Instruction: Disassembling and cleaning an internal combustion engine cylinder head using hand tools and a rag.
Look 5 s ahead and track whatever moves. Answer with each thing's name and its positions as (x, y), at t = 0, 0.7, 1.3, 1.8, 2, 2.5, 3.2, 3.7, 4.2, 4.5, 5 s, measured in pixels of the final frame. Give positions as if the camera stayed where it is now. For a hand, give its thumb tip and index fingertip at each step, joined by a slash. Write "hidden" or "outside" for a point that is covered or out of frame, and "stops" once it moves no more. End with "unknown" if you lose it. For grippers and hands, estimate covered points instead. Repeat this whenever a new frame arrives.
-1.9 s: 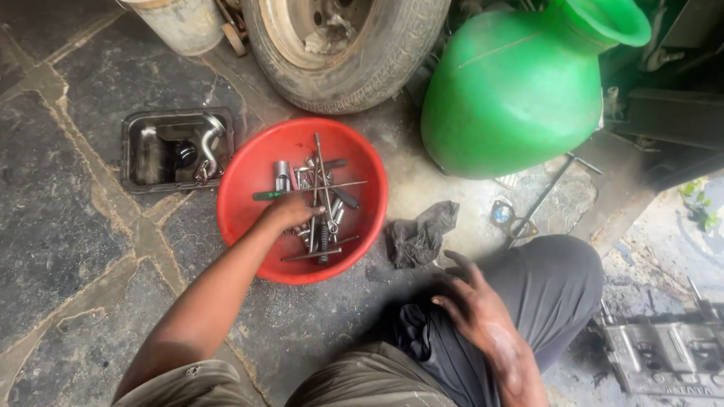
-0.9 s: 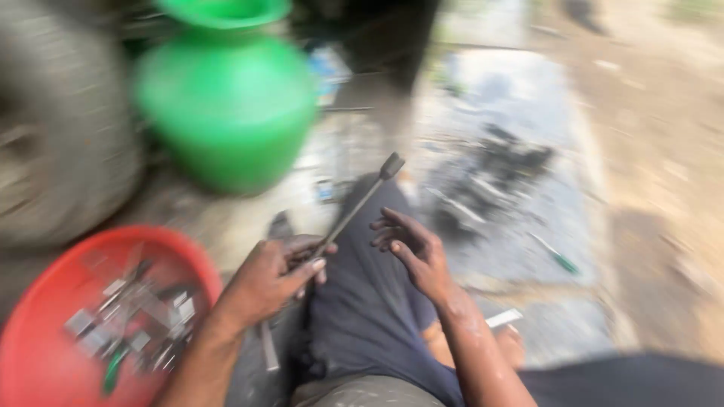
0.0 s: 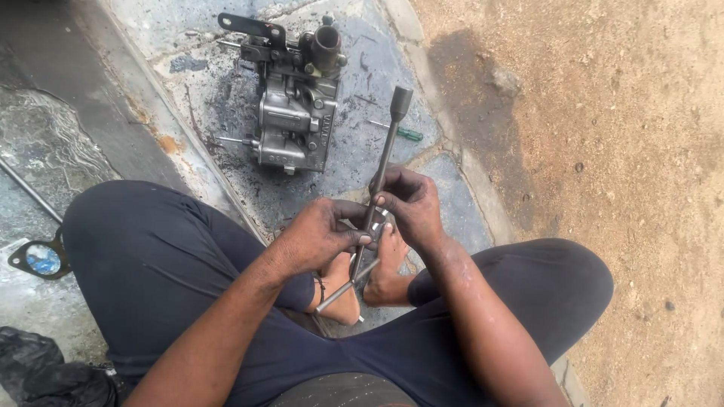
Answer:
T-handle socket wrench: (377, 187) (366, 192) (332, 174) (321, 135) (313, 113) (294, 116) (306, 146) (304, 132) (285, 158) (289, 146) (274, 125)
left hand: (367, 240)/(375, 222) (366, 243)/(380, 227) (337, 194)/(348, 185) (324, 137)/(329, 143) (300, 102)/(297, 93) (303, 92)/(304, 85) (301, 89)/(302, 76) (292, 92)/(294, 82) (281, 147)/(286, 115) (298, 126)/(291, 114) (296, 107)/(282, 106)
right hand: (373, 200)/(375, 191) (368, 203)/(359, 191) (371, 202)/(360, 188) (348, 193)/(343, 180) (336, 142)/(334, 127) (305, 152)/(292, 127) (316, 186)/(320, 160) (292, 179)/(277, 153) (278, 170)/(281, 152) (276, 146)/(286, 135) (275, 124)/(280, 117)

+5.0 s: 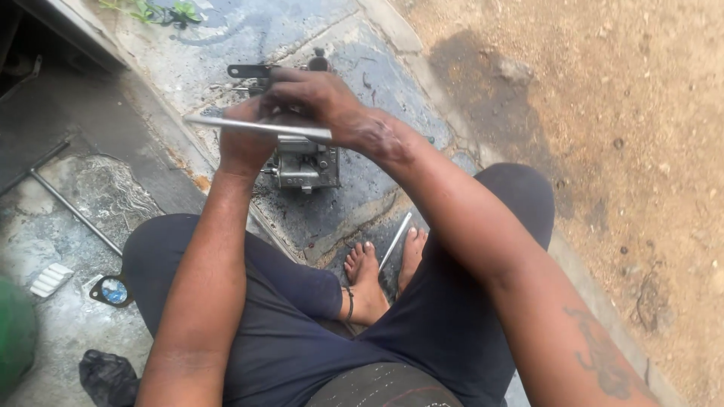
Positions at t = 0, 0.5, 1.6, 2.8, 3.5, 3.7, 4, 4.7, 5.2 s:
T-handle socket wrench: (269, 120) (267, 115) (273, 127) (266, 125) (272, 152) (274, 144) (278, 150) stops
left hand: (291, 105)/(279, 107) (293, 100)/(283, 97) (291, 100)/(282, 99) (289, 103)/(274, 103) (285, 132)/(284, 120) stops
right hand: (268, 117)/(271, 110) (272, 120)/(262, 104) (271, 133)/(265, 119) (265, 127)/(260, 118) (275, 144)/(276, 137) (278, 144)/(272, 133) (278, 144)/(271, 130) (277, 146)/(274, 138) (280, 145)/(276, 139)

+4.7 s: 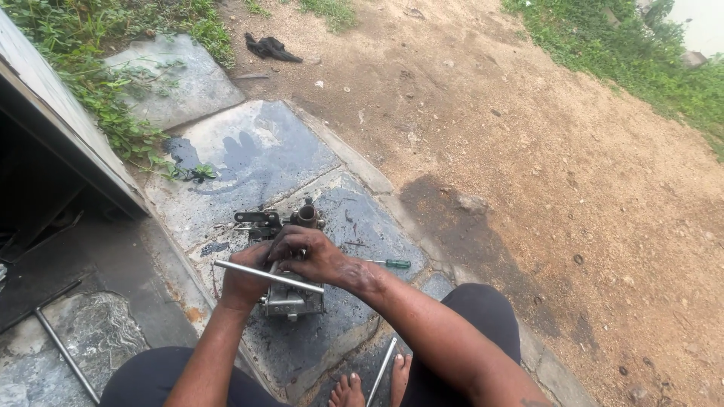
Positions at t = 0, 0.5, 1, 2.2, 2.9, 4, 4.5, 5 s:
T-handle socket wrench: (273, 271) (275, 272) (269, 277) (269, 275) (277, 277) (273, 282) (272, 284) (279, 285)

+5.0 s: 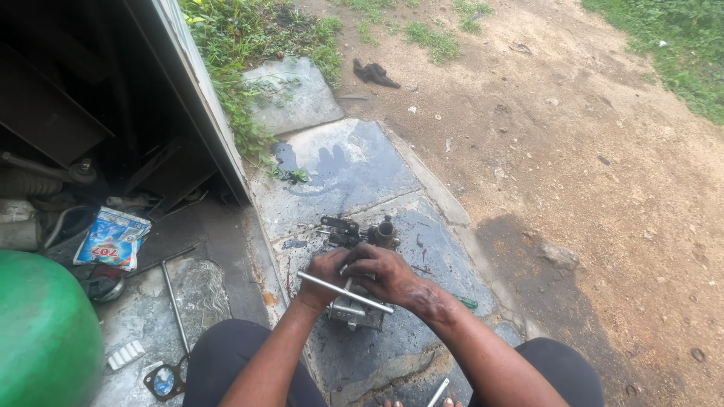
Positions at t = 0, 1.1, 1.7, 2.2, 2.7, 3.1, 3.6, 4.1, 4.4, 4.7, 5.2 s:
T-handle socket wrench: (347, 287) (346, 288) (345, 286) (345, 275) (337, 258) (342, 260) (337, 254) (339, 255) (343, 257) (344, 256) (338, 255)
left hand: (358, 264)/(355, 258) (363, 267)/(354, 257) (362, 272)/(360, 253) (354, 255)/(351, 242) (361, 249)/(356, 240) (359, 242)/(351, 246) (354, 241)/(347, 243) (356, 241)/(350, 243) (355, 236)/(348, 239) (361, 242)/(352, 243) (355, 236)/(351, 229)
right hand: (348, 282)/(344, 275) (344, 282)/(344, 276) (349, 276)/(347, 273) (346, 269)/(341, 260) (347, 254)/(345, 242) (345, 252)/(348, 245) (342, 255)/(338, 246) (343, 247)/(342, 240) (341, 253)/(339, 245) (342, 245)/(342, 239) (339, 255)/(332, 243)

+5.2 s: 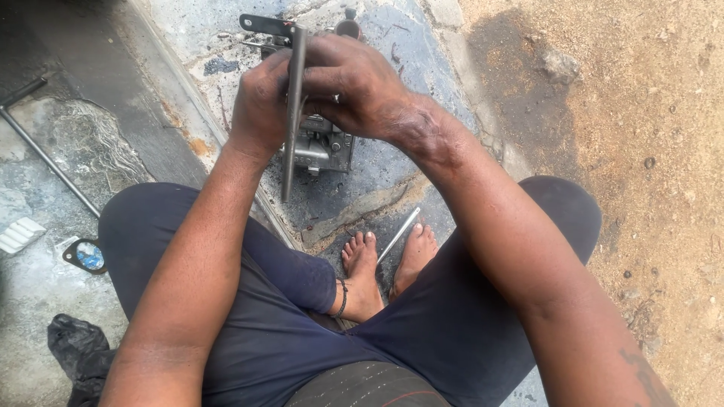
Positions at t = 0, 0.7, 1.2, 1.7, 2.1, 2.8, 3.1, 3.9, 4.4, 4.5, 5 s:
T-handle socket wrench: (295, 107) (292, 82) (342, 77) (412, 69) (437, 65) (459, 65) (454, 71) (542, 196) (518, 160) (491, 150) (282, 95)
flat black metal bracket with holes: (269, 25) hidden hidden hidden (294, 97) (294, 81) (298, 85) (304, 74) (304, 74) (304, 74) hidden
left hand: (318, 74)/(311, 61) (308, 61)/(309, 54) (312, 73)/(299, 45) (315, 52)/(299, 31) (309, 45)/(307, 41) (295, 35)/(299, 28) (297, 49)/(300, 39) (383, 217)/(384, 216) (355, 198)/(363, 185) (363, 182)/(370, 165) (339, 109)/(341, 97)
right hand: (298, 109)/(284, 89) (312, 83)/(305, 80) unknown

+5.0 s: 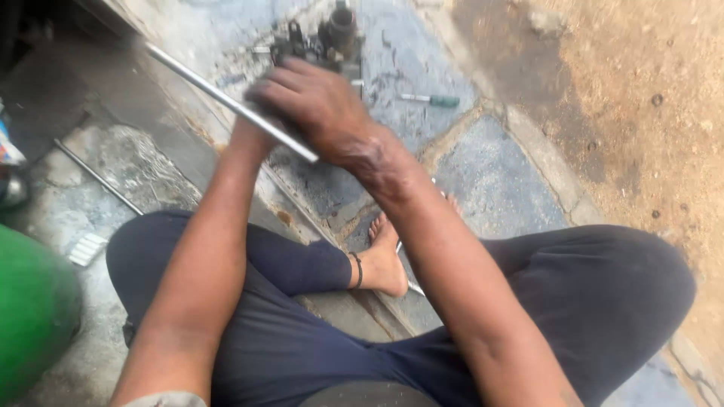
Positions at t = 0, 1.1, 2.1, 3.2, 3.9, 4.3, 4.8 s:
T-handle socket wrench: (243, 102) (269, 100) (268, 65) (271, 75) (274, 80) (281, 89) (300, 71)
left hand: (311, 104)/(311, 92) (298, 65)/(303, 52) (292, 52)/(281, 47) (295, 58)/(288, 58) (296, 64)/(283, 52) (293, 74)/(299, 67) (311, 76)/(313, 70)
right hand: (263, 102)/(253, 93) (223, 165)/(205, 106) (351, 153)/(353, 135) (310, 195)/(307, 179) (290, 104)/(314, 63) (296, 84)/(302, 40) (287, 77)/(298, 38)

